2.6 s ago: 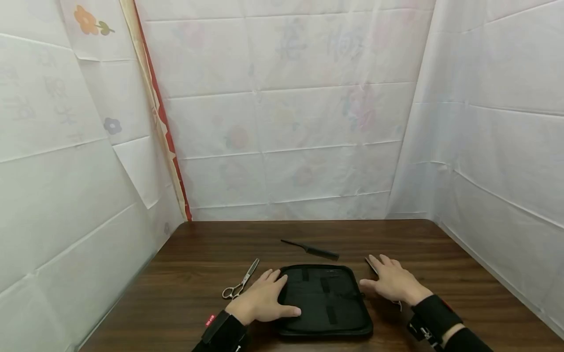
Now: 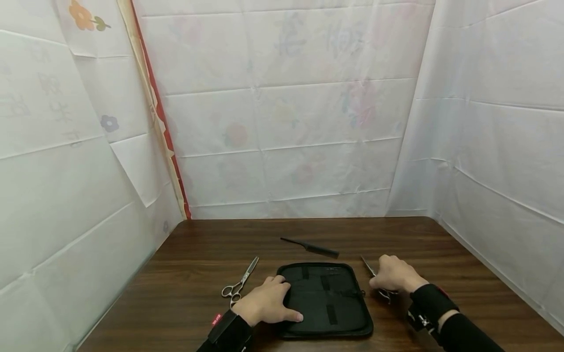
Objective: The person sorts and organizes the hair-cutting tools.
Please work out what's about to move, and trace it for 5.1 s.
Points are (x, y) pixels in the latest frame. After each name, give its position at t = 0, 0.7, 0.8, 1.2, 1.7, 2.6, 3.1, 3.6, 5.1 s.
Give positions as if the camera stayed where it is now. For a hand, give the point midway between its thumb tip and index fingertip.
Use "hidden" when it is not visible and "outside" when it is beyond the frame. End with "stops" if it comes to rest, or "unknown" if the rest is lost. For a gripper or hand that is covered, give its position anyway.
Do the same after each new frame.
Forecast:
silver hair-cutting scissors: (375, 277) (364, 270) (363, 270) (355, 267) (347, 267) (335, 266) (326, 269) (317, 271) (308, 270)
left hand: (289, 305) (288, 305) (288, 305) (288, 303) (288, 303) (300, 278) (300, 264) (303, 260) (300, 258)
right hand: (374, 285) (364, 278) (359, 278) (349, 273) (342, 272) (328, 269) (319, 273) (311, 277) (304, 277)

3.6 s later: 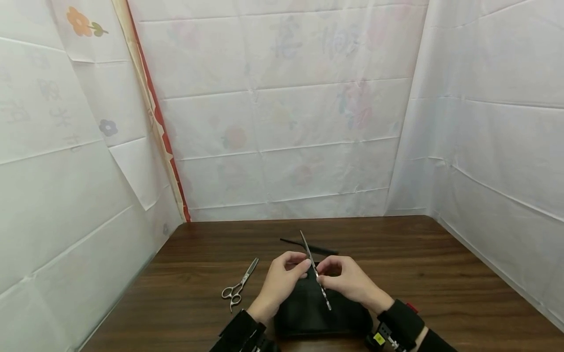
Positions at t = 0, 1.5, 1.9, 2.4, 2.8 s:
silver hair-cutting scissors: (316, 271) (307, 270) (306, 270) (301, 271) (298, 271)
right hand: (310, 277) (303, 277) (307, 275) (316, 277) (320, 289)

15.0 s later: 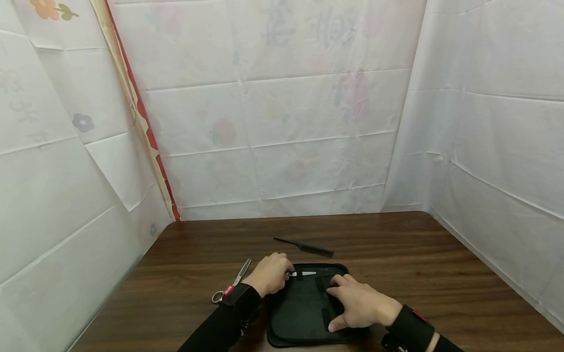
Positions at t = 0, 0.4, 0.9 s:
left hand: (283, 276) (274, 278) (266, 278)

